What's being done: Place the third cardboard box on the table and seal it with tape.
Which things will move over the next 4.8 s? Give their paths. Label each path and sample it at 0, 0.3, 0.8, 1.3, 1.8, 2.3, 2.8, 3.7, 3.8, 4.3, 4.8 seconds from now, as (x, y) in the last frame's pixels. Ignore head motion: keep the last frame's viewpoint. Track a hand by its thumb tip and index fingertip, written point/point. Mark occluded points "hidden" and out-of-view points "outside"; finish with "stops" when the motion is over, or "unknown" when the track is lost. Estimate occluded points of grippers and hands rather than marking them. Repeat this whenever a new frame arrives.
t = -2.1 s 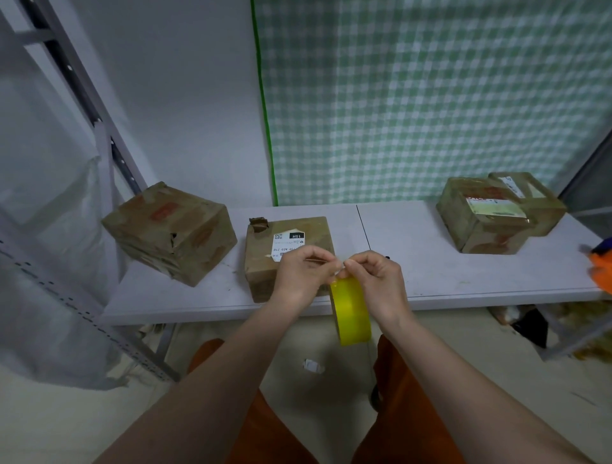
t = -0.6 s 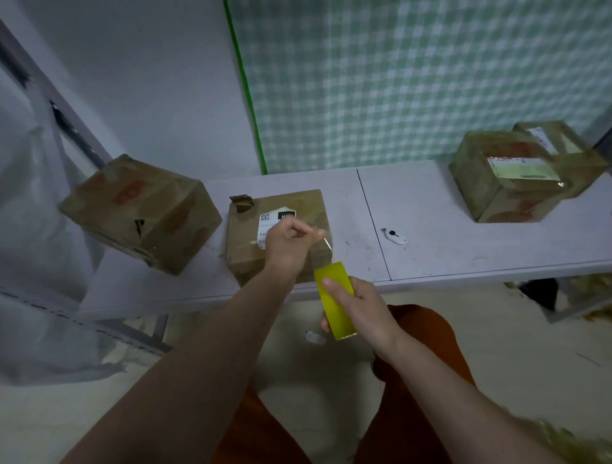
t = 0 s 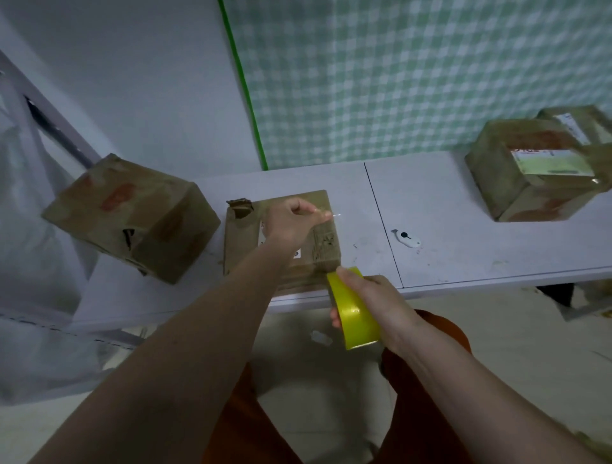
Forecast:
cardboard box with white 15H label and torn corner: (281, 241) (281, 241) (281, 241) (281, 241) (281, 241) (281, 241) (281, 241) (283, 241) (285, 243) (291, 257) (278, 240)
yellow tape roll: (354, 308) (347, 308) (343, 308) (340, 309) (338, 308) (341, 308) (341, 308) (341, 308) (344, 310) (341, 225) (312, 190)
left hand: (334, 212)/(317, 217) (333, 213)/(321, 213) (325, 219)/(312, 220) (312, 231)/(313, 206) (344, 267)/(309, 209) (325, 277)/(289, 212) (324, 282)/(290, 212) (272, 281)/(236, 247) (267, 275)/(236, 244) (251, 226)/(231, 236) (319, 259)/(298, 206)
right hand: (334, 272)/(335, 292) (330, 272)/(328, 290) (325, 273)/(325, 293) (321, 277)/(323, 295) (331, 280)/(342, 295) (299, 242)/(311, 209) (299, 243)/(312, 208) (323, 266)/(326, 254) (327, 263)/(326, 259) (354, 179)/(321, 200) (312, 179)/(321, 206)

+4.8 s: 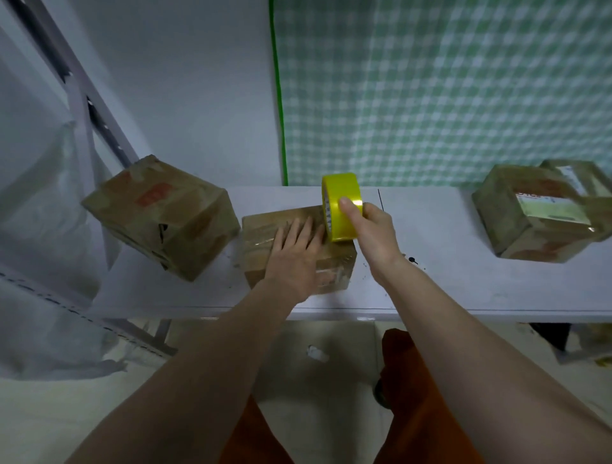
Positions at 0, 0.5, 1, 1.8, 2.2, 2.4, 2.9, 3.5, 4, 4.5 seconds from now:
cardboard box with white 15H label and torn corner: (298, 250) (293, 247) (298, 247) (292, 242) (292, 242) (293, 242) (304, 251) (317, 278) (310, 265) (314, 259)
yellow tape roll: (341, 207) (352, 243) (356, 291) (355, 294) (355, 294) (355, 294) (364, 309) (365, 241) (363, 258) (378, 325)
left hand: (336, 271)/(321, 221) (327, 252)/(316, 212) (327, 251)/(316, 211) (326, 259)/(313, 213) (327, 259)/(308, 215) (326, 258)/(307, 211) (293, 275)/(249, 229) (350, 336)/(335, 258) (348, 289)/(326, 239) (344, 283)/(324, 234)
right hand: (342, 197)/(345, 222) (352, 207)/(353, 238) (354, 255)/(362, 285) (322, 238)/(327, 214) (312, 230)/(327, 202) (316, 241)/(337, 208) (341, 252)/(340, 247) (374, 200)/(369, 224) (364, 226)/(367, 248) (370, 276)/(379, 308)

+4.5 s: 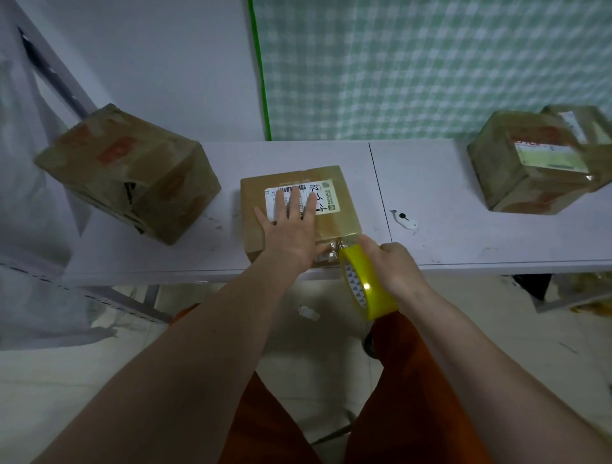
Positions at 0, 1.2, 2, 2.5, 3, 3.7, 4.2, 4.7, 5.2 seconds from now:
cardboard box with white 15H label and torn corner: (299, 216) (295, 212) (296, 229) (291, 201) (289, 197) (289, 191) (286, 177) stops
yellow tape roll: (367, 281) (351, 281) (363, 240) (339, 158) (360, 231) (344, 257) (327, 243) (328, 245) (323, 250)
left hand: (332, 240)/(311, 189) (325, 243)/(308, 190) (270, 203)/(226, 199) (325, 229)/(303, 175) (310, 201)/(305, 167) (307, 198)/(305, 164) (300, 194)/(300, 162) (324, 209)/(322, 221) (327, 216)/(324, 218)
right hand: (359, 231)/(369, 264) (316, 196)/(335, 169) (359, 168)/(356, 211) (337, 141)/(342, 164) (355, 191)/(359, 223) (342, 234)/(349, 250) (309, 193)/(314, 147) (368, 194)/(376, 178) (398, 222)/(400, 226)

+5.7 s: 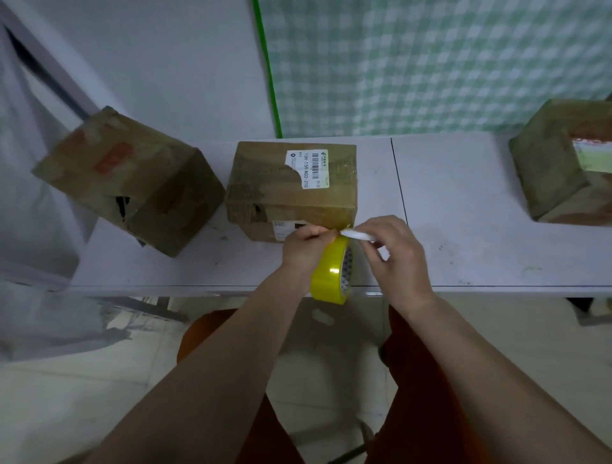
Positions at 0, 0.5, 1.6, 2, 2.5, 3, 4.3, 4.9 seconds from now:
cardboard box with white 15H label and torn corner: (293, 190) (293, 190) (293, 190) (293, 190) (293, 190) (296, 186) (316, 188) (291, 170)
yellow tape roll: (332, 271) (328, 268) (298, 265) (289, 266) (288, 262) (292, 260) (274, 260) (289, 253)
small white box cutter: (359, 235) (369, 235) (381, 231) stops
left hand: (336, 234)/(335, 236) (334, 229)/(330, 232) (311, 249)/(302, 252) (306, 243)/(301, 246) (306, 244)/(300, 245) (308, 241)/(302, 242) (280, 242)/(272, 241) (277, 216)/(270, 217)
right hand: (361, 239)/(356, 229) (371, 235)/(368, 230) (335, 218)/(327, 172) (349, 222)/(332, 168) (315, 157)/(325, 143) (367, 153)/(336, 159) (370, 161)/(373, 169) (300, 193)/(310, 164)

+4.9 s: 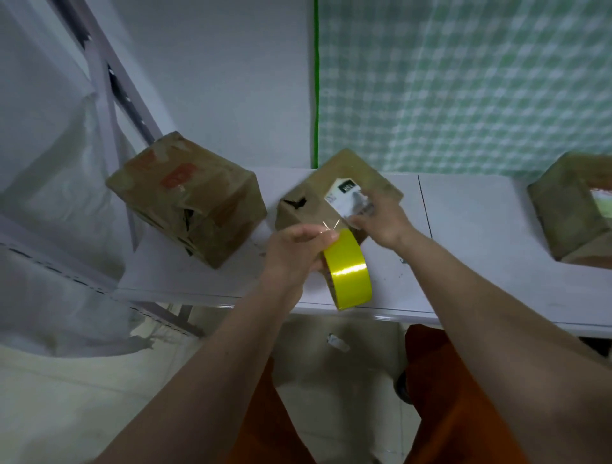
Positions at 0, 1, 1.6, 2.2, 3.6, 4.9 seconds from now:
cardboard box with white 15H label and torn corner: (337, 197) (323, 209) (323, 209) (323, 209) (333, 218) (343, 269)
yellow tape roll: (346, 269) (336, 298) (403, 322) (485, 280) stops
left hand: (335, 235)/(329, 236) (339, 274)/(335, 265) (406, 292)/(407, 289) (410, 266)/(408, 239) (303, 231)/(293, 243) (361, 296)/(352, 279)
right hand: (347, 218)/(355, 193) (338, 260)/(325, 268) (402, 282)/(411, 295) (460, 299)/(470, 289) (359, 227)/(363, 219) (382, 300)/(392, 313)

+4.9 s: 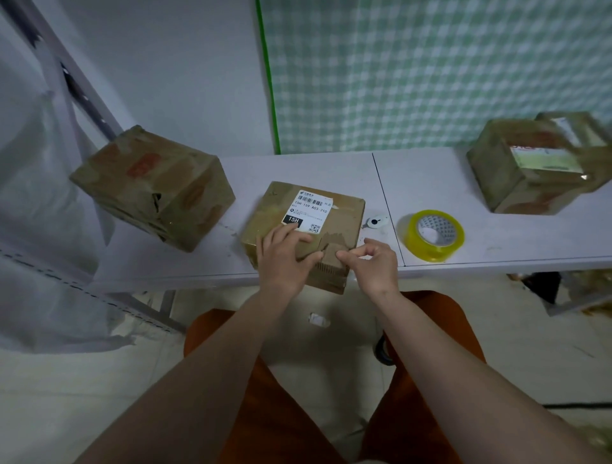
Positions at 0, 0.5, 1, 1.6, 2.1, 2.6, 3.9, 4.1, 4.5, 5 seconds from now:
cardboard box with white 15H label and torn corner: (305, 232) (305, 234) (301, 231) (299, 228) (296, 226) (297, 221) stops
yellow tape roll: (434, 235) (434, 235) (434, 235) (434, 235) (434, 235) (435, 232) (392, 269) (376, 287) (375, 330) (369, 285)
left hand: (321, 251)/(313, 238) (323, 256)/(311, 242) (329, 255)/(310, 220) (326, 271)/(335, 226) (340, 274)/(342, 216) (344, 270)/(349, 213) (371, 253)/(371, 249) (356, 246)/(361, 249) (333, 225)/(338, 229) (334, 191)/(337, 192)
right hand: (340, 252)/(348, 260) (337, 254)/(346, 261) (342, 245)/(360, 249) (346, 236)/(355, 242) (353, 226)/(360, 233) (426, 257)/(433, 232) (376, 288)/(393, 291) (364, 289)/(377, 295) (361, 304)/(362, 322) (356, 253)/(359, 272)

